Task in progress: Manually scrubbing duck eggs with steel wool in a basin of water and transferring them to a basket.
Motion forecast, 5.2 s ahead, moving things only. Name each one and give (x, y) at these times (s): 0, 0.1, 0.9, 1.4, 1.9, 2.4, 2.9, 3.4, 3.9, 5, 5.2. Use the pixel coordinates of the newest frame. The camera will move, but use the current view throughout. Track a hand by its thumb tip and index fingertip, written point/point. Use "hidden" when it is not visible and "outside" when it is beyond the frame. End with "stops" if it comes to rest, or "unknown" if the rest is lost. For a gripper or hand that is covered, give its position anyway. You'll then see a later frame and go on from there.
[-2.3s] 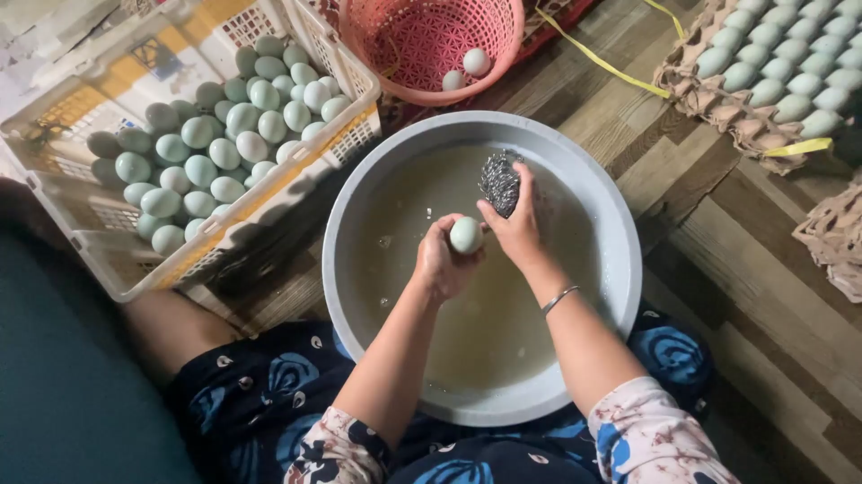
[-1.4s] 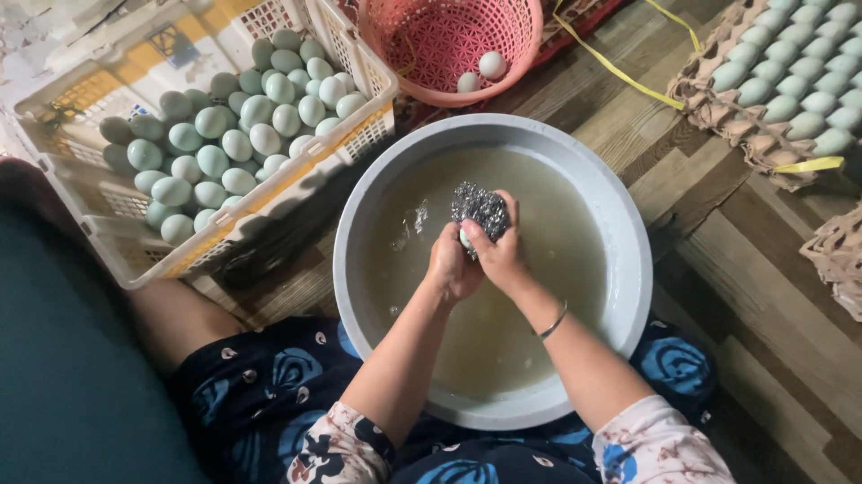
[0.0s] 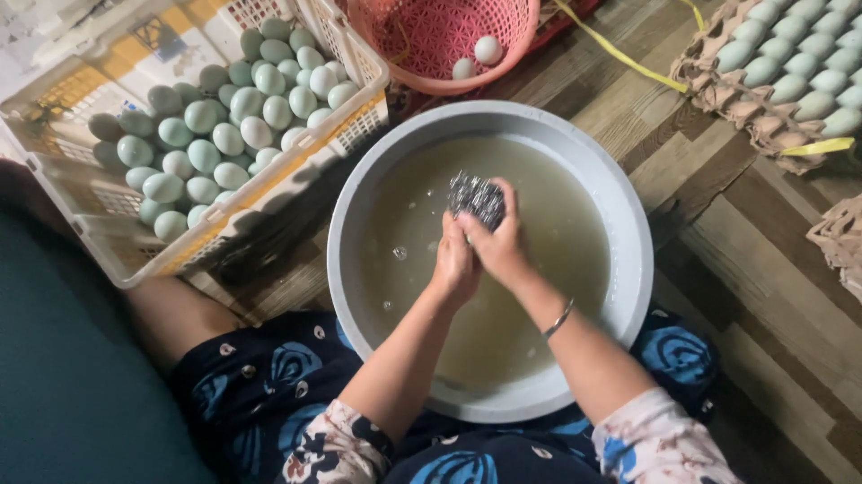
pale green duck egg: (477, 238) (478, 238) (469, 236) (483, 238) (461, 224) (470, 228) (479, 233) (475, 236) (472, 238) stops
steel wool scrubber: (477, 200) (493, 190) (478, 200) (506, 181) (508, 196) (479, 204) (501, 182) (474, 206) (496, 190) (476, 201) (486, 200)
left hand: (457, 215)/(470, 219) (466, 216)/(477, 225) (462, 212)/(473, 224) (478, 212)/(480, 220) (449, 207)/(466, 207) (457, 207)/(474, 215) (466, 212)/(476, 217) (452, 204)/(469, 218) (463, 218)/(473, 221) (460, 203)/(472, 214) (459, 214)/(469, 219)
right hand: (466, 211)/(497, 177) (478, 201)/(507, 176) (467, 211)/(494, 182) (490, 196)/(525, 160) (495, 216)/(512, 184) (465, 222)/(496, 190) (490, 195)/(514, 174) (457, 230)/(490, 190) (484, 204)/(517, 177) (461, 220)/(494, 181) (469, 215)/(507, 183)

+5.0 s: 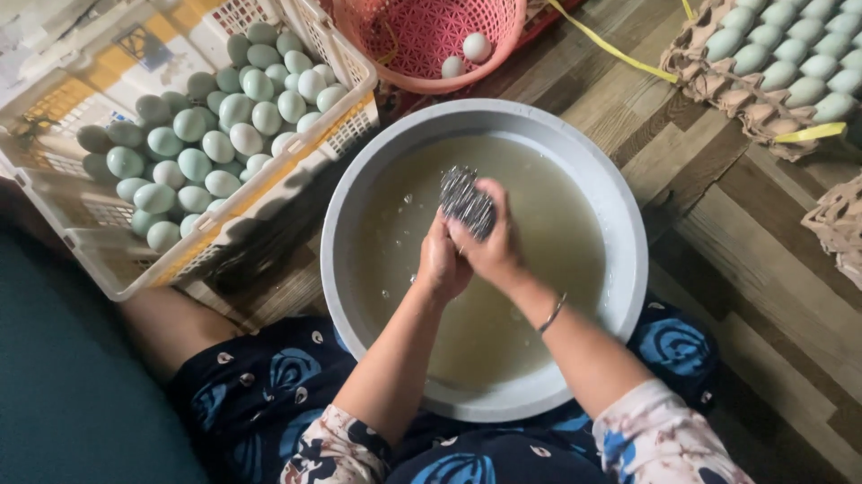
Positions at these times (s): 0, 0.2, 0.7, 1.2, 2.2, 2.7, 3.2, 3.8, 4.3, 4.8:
steel wool scrubber: (467, 203) (478, 201) (492, 183) (500, 204) (487, 188) (470, 204) (491, 200) (494, 214) stops
left hand: (452, 205)/(464, 216) (452, 216)/(462, 220) (461, 217)/(471, 219) (453, 212)/(461, 209) (460, 212)/(473, 221) (450, 202)/(478, 214) (452, 209)/(460, 215) (476, 220)/(453, 216) (475, 227)/(455, 216) (469, 244)/(459, 221)
right hand: (453, 223)/(484, 182) (461, 217)/(497, 184) (479, 199)/(508, 172) (499, 226)/(503, 186) (471, 200)/(498, 181) (456, 221)/(487, 186) (485, 221)/(503, 174) (505, 230)/(494, 191) (506, 228)/(491, 196) (490, 238)/(500, 200)

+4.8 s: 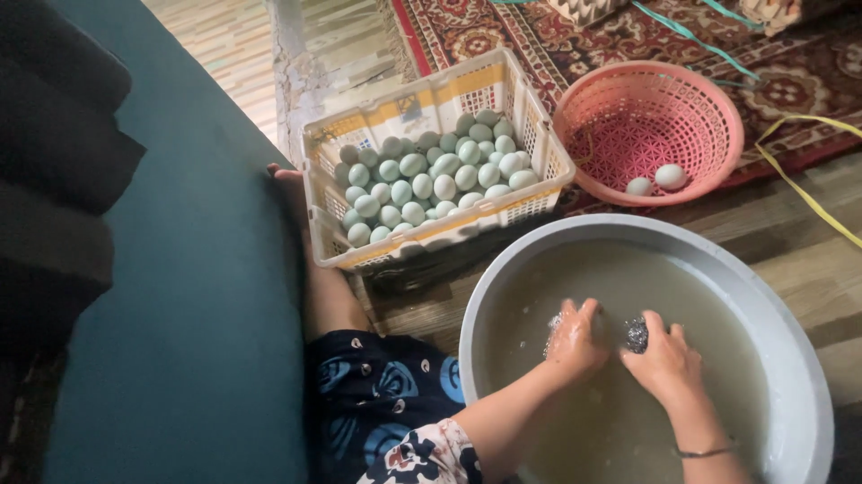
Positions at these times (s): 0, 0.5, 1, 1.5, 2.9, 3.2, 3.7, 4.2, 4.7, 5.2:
pale green duck egg: hidden hidden hidden hidden hidden (585, 309) (593, 319) (601, 329) (610, 339) (608, 326)
steel wool scrubber: (637, 335) (636, 334) (636, 333) (632, 334) (625, 339) (623, 325) (624, 309) (622, 308) (641, 304) (639, 297)
left hand: (604, 344)/(601, 319) (617, 354)/(619, 337) (621, 345)/(612, 337) (623, 342)/(612, 331) (589, 330)/(582, 302) (614, 310)/(606, 303) (600, 296)/(619, 314) (598, 299)/(619, 320) (613, 312)/(626, 328) (614, 299)/(625, 318)
right hand: (623, 349)/(647, 317) (626, 349)/(646, 318) (626, 347)/(646, 318) (623, 351)/(645, 313) (621, 355)/(637, 315) (635, 348)/(647, 308) (606, 314)/(643, 300) (601, 321)/(638, 304) (629, 314)/(662, 296) (625, 307)/(663, 287)

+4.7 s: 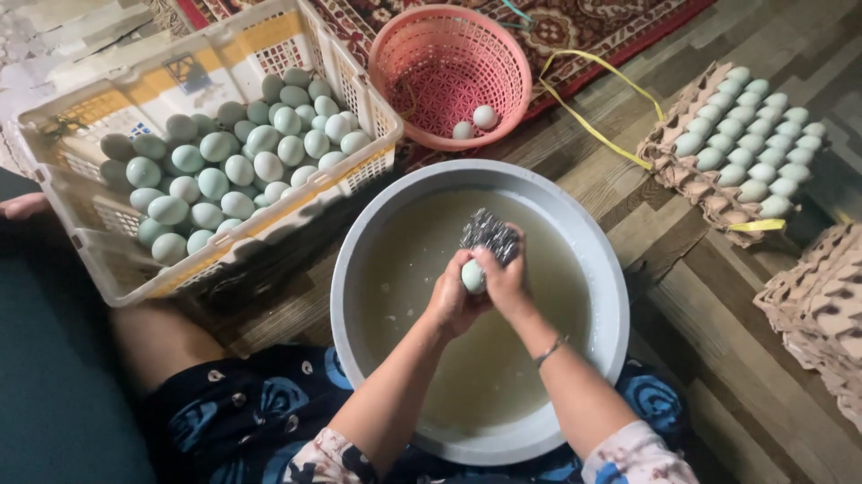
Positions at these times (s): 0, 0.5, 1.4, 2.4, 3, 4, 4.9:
steel wool scrubber: (492, 237) (488, 231) (490, 230) (475, 247) (475, 248) (484, 240) (505, 226)
left hand: (471, 250)/(484, 261) (469, 238)/(482, 253) (468, 245)/(484, 255) (455, 242)/(474, 251) (458, 242)/(473, 257) (461, 244)/(467, 254) (459, 240)/(474, 251)
right hand: (484, 248)/(505, 225) (480, 243)/(505, 216) (482, 245)/(504, 221) (462, 262)/(493, 233) (461, 266)/(492, 232) (468, 254)/(500, 227) (485, 241)/(523, 212)

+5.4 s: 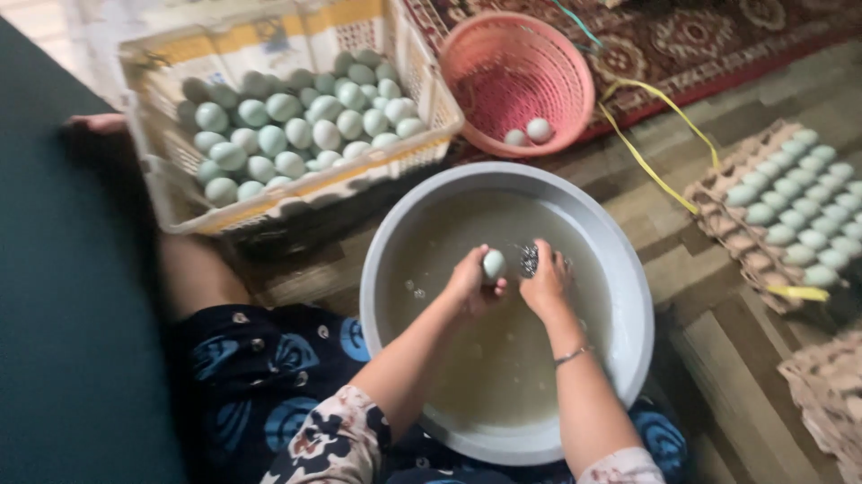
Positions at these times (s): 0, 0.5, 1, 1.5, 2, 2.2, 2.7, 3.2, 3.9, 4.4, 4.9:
pale green duck egg: (493, 265) (489, 267) (496, 261) (492, 259) (508, 275) (515, 279) (508, 275) (502, 271) (512, 274) (510, 269) (508, 263)
steel wool scrubber: (529, 261) (525, 260) (525, 259) (530, 247) (525, 249) (534, 249) (520, 250) (530, 239) (545, 237) (525, 249) (541, 247)
left hand: (488, 246)/(495, 256) (516, 267)/(503, 252) (498, 234)/(508, 248) (484, 236)/(505, 240) (506, 242)/(526, 263) (511, 247)/(528, 268) (493, 244)/(516, 262) (494, 249)/(505, 256) (504, 251)/(516, 260) (504, 246)/(514, 254) (505, 243)/(512, 250)
right hand: (519, 276)/(535, 244) (518, 275)/(530, 242) (526, 280)/(535, 236) (513, 257)/(539, 240) (511, 256)/(539, 243) (517, 253)/(538, 244) (499, 264)/(537, 239) (516, 248)/(544, 234) (521, 232)/(537, 238) (503, 259)/(542, 236) (524, 257)/(557, 232)

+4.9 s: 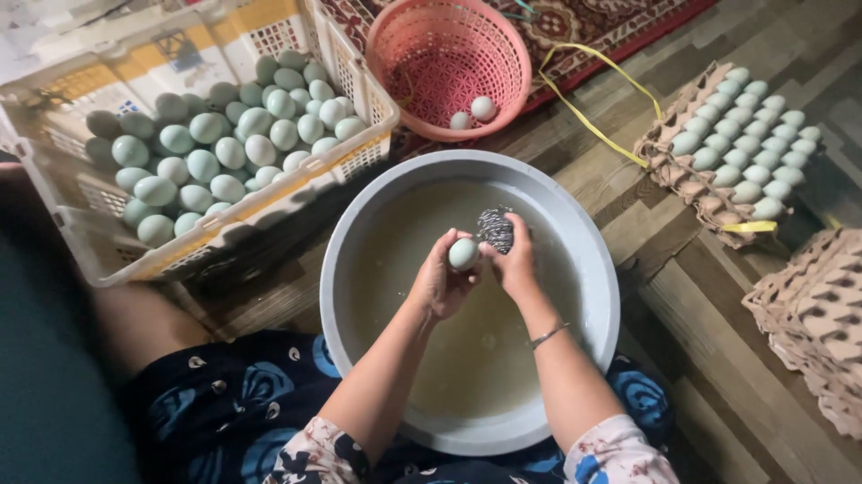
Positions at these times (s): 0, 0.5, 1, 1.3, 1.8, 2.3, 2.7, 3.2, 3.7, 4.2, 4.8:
pale green duck egg: (463, 253) (464, 262) (465, 266) (466, 266) (469, 264) (451, 253) (457, 258) (466, 267) (458, 268) (433, 247) (439, 242)
steel wool scrubber: (496, 230) (488, 231) (482, 231) (484, 228) (495, 218) (479, 236) (468, 240) (491, 226) (475, 234) (479, 262) (471, 267)
left hand: (456, 233)/(465, 238) (458, 237)/(465, 251) (468, 246)/(468, 247) (467, 237)/(472, 243) (468, 238)/(463, 243) (439, 231)/(455, 246) (448, 236)/(467, 249) (460, 239)/(474, 252) (460, 235)/(474, 245) (440, 235)/(436, 243) (446, 235)/(441, 231)
right hand: (480, 242)/(509, 211) (471, 239)/(492, 223) (462, 231)/(476, 220) (469, 235)/(485, 222) (476, 232)/(506, 212) (463, 252)/(494, 224) (452, 256)/(482, 231) (476, 226)/(484, 223) (457, 248)/(486, 223) (470, 263)/(489, 216) (479, 246)/(492, 204)

